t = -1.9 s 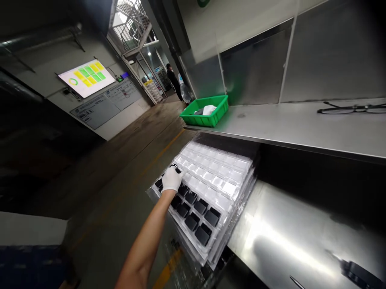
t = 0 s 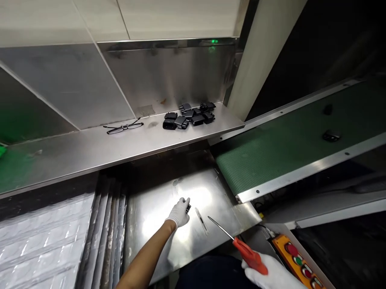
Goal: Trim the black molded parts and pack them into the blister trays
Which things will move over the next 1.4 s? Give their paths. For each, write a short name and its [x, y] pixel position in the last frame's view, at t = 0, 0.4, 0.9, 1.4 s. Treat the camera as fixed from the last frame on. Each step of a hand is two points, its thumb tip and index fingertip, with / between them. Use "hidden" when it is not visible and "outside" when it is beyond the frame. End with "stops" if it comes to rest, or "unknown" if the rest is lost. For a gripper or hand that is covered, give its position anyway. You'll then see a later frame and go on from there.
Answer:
black molded part: [188, 208] [188, 208] [167, 220] [167, 230]
left hand: [191, 214]/[190, 203] [193, 212]/[190, 208] [180, 217]/[179, 212] [183, 232]/[181, 218]

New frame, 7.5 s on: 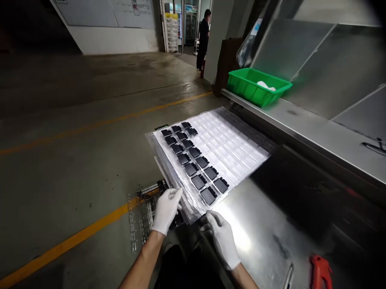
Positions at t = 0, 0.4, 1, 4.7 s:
clear blister tray with black parts: [208, 158] [209, 159] [201, 157] [205, 151]
left hand: [182, 188]/[181, 193] [180, 192]/[181, 194] [177, 186]/[179, 194] [192, 131]/[192, 133]

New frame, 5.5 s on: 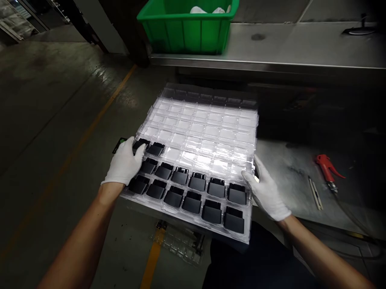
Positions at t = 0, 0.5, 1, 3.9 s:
black molded part: [256, 172] [273, 193] [271, 203] hidden
clear blister tray with black parts: [196, 157] [195, 157] [195, 159] [228, 155]
left hand: [144, 146]/[135, 137] [167, 196]/[174, 183] [177, 221]/[185, 209] unknown
right hand: [242, 169]/[251, 151] [266, 191]/[267, 181] [263, 206]/[263, 193] [377, 248]/[353, 231]

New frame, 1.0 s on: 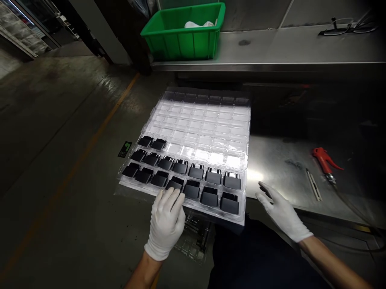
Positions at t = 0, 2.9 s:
clear blister tray with black parts: [193, 151] [221, 144]
right hand: [257, 193]/[259, 183] [374, 233]/[351, 219]

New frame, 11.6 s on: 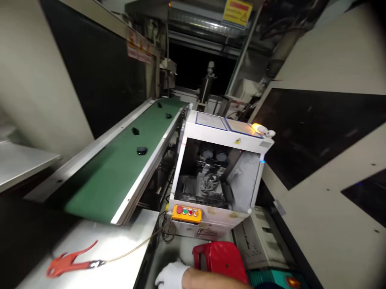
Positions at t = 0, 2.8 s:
right hand: outside [222, 157]/[223, 157]

